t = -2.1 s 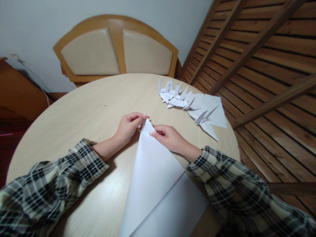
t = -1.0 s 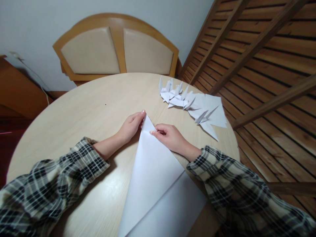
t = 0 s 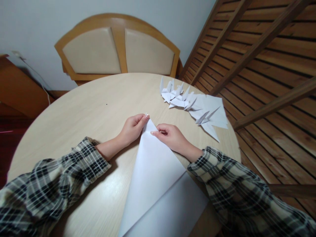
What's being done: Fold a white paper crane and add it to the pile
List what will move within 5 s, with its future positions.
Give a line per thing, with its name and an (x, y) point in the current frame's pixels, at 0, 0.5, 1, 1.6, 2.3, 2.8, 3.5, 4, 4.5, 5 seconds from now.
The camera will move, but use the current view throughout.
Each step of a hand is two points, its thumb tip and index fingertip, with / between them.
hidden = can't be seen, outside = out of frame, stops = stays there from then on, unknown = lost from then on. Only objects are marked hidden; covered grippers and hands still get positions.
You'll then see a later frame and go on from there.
white paper sheet folded diagonally: (159, 186) (160, 185) (160, 185) (160, 184) (161, 182) (162, 181) (162, 180) (161, 178) (156, 174) (153, 159)
left hand: (150, 116)/(145, 127) (153, 118)/(147, 129) (153, 118)/(148, 129) (155, 122)/(150, 127) (153, 120)/(149, 126) (153, 120)/(149, 125) (152, 118)/(148, 124) (152, 116)/(147, 122) (146, 112)/(144, 118) (154, 127)/(155, 128)
right hand: (152, 132)/(161, 138) (153, 130)/(160, 137) (153, 130)/(160, 137) (154, 128)/(159, 136) (153, 129)/(160, 137) (153, 128)/(161, 137) (153, 128)/(161, 137) (153, 128)/(160, 138) (153, 130)/(164, 137) (160, 122)/(169, 132)

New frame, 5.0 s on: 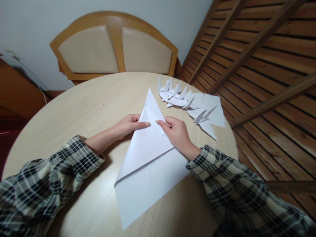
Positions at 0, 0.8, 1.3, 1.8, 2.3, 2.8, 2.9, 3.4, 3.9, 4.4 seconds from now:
white paper sheet folded diagonally: (150, 158) (147, 151) (147, 152) (147, 153) (145, 167) (146, 171) (146, 171) (150, 174) (149, 174) (152, 177)
left hand: (151, 126)/(153, 127) (149, 120)/(146, 121) (149, 121)/(146, 121) (150, 123)/(147, 122) (152, 132)/(151, 132) (147, 117)/(140, 127) (147, 118)/(140, 127) (146, 117)/(141, 126) (145, 117)/(136, 126) (144, 116)/(135, 125)
right hand: (157, 121)/(166, 131) (156, 123)/(161, 130) (156, 123)/(162, 131) (156, 125)/(157, 129) (155, 125)/(154, 128) (152, 128)/(152, 133) (151, 129)/(152, 133) (150, 132)/(153, 137) (150, 132)/(152, 138) (149, 134)/(150, 139)

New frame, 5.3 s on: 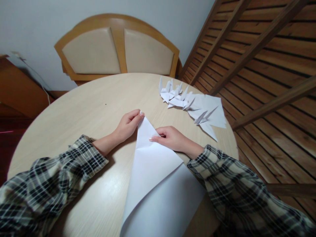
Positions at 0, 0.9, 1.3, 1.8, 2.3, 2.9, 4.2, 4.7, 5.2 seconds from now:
white paper sheet folded diagonally: (158, 182) (159, 184) (151, 174) (154, 172) (157, 176) (159, 177) (163, 180) (158, 176) (156, 171)
left hand: (144, 115)/(138, 123) (134, 106)/(133, 115) (142, 110)/(141, 124) (151, 124)/(143, 134) (150, 123)/(139, 133) (150, 122)/(140, 131) (145, 114)/(139, 123) (145, 113)/(142, 124) (151, 124)/(143, 133)
right hand: (150, 139)/(156, 144) (149, 143)/(160, 146) (153, 131)/(154, 134) (155, 130)/(154, 131) (154, 133)/(154, 135) (154, 134)/(154, 138) (152, 140)/(160, 144) (154, 133)/(155, 136) (156, 128)/(154, 130)

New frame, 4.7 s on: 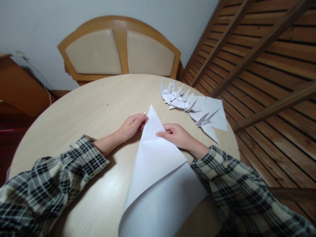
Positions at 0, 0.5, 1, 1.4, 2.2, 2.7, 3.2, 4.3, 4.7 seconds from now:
white paper sheet folded diagonally: (159, 178) (157, 173) (154, 169) (153, 166) (151, 140) (151, 138) (151, 138) (157, 154) (158, 159)
left hand: (147, 114)/(144, 125) (153, 125)/(145, 134) (153, 127)/(144, 134) (152, 126)/(146, 134) (145, 113)/(142, 119) (143, 112)/(141, 119) (143, 112)/(142, 118) (143, 112)/(143, 114) (138, 108)/(136, 114)
right hand: (156, 135)/(156, 137) (158, 130)/(156, 131) (159, 127)/(157, 128) (160, 125)/(159, 127) (162, 124)/(166, 129) (163, 123)/(173, 129) (164, 122)/(174, 129) (162, 131)/(169, 135) (162, 133)/(172, 136)

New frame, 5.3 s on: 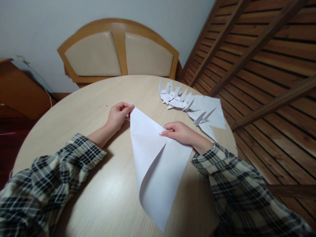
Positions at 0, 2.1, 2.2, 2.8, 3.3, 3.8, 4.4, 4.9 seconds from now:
white paper sheet folded diagonally: (157, 160) (152, 135) (152, 134) (154, 131) (154, 129) (154, 128) (156, 125) (158, 122)
left hand: (134, 107)/(132, 109) (142, 116)/(141, 121) (142, 116)/(140, 121) (144, 119)/(140, 127) (144, 120)/(142, 126) (146, 119)/(141, 128) stops
right hand: (159, 134)/(170, 137) (165, 119)/(175, 125) (165, 119)/(175, 125) (167, 118)/(173, 124) (167, 117)/(177, 124) (168, 116)/(176, 123) (170, 115)/(172, 119) (171, 114)/(172, 118)

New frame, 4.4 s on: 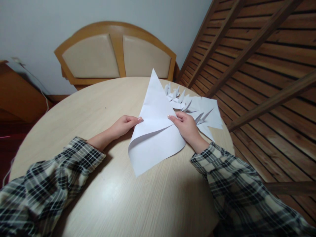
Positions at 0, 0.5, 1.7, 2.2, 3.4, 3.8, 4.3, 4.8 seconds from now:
white paper sheet folded diagonally: (155, 126) (156, 124) (160, 120) (164, 117) (168, 113) (169, 111) (167, 112) (163, 111)
left hand: (144, 121)/(141, 130) (144, 122)/(140, 131) (144, 124)/(139, 131) (144, 124)/(139, 131) (141, 119)/(135, 126) (139, 116)/(134, 126) (137, 117)/(131, 125) (132, 111)/(130, 117)
right hand: (168, 116)/(170, 121) (169, 115)/(171, 119) (174, 112)/(178, 118) (177, 110)/(179, 116) (181, 107)/(182, 112) (183, 106)/(184, 112) (181, 107)/(182, 113) (179, 109)/(179, 112)

